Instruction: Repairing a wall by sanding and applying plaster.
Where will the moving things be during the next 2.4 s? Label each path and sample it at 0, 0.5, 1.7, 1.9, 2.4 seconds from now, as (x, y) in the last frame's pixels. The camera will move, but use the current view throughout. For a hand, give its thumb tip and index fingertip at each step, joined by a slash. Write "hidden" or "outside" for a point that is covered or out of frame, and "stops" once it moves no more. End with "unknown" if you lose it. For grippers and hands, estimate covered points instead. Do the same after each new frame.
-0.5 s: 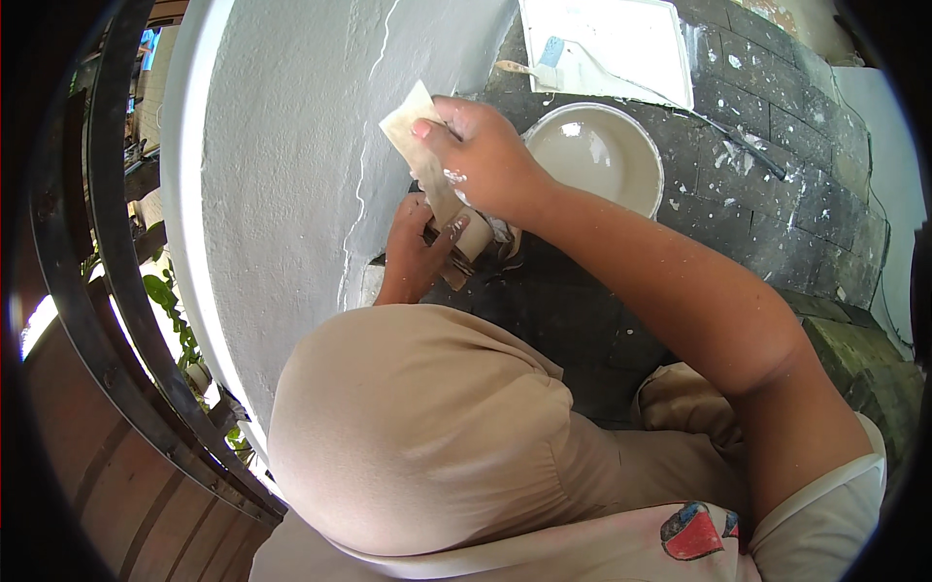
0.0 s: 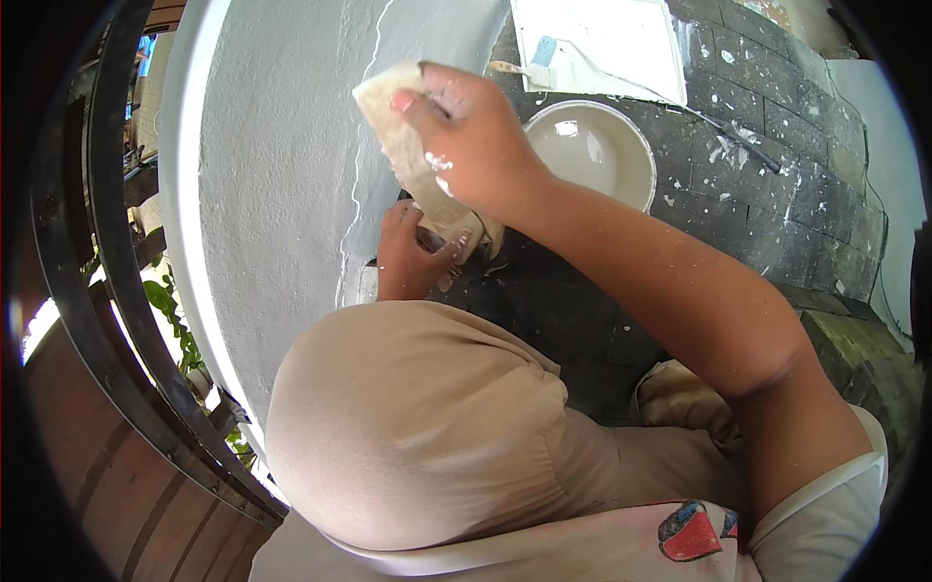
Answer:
brown tape roll with crumpled tape and black plastic: (451, 240) (460, 222) (459, 215) (459, 211) (370, 205)
strip of beige tape: (400, 134) (425, 107) (523, 328) (512, 319) (524, 316)
left hand: (465, 238)/(435, 203) (486, 242)/(441, 199) (476, 249)/(454, 206) (477, 244)/(456, 202) (331, 188)/(323, 157)
right hand: (399, 99)/(407, 110) (419, 72)/(408, 74) (509, 254)/(505, 260) (491, 259)/(484, 261) (415, 172)/(444, 207)

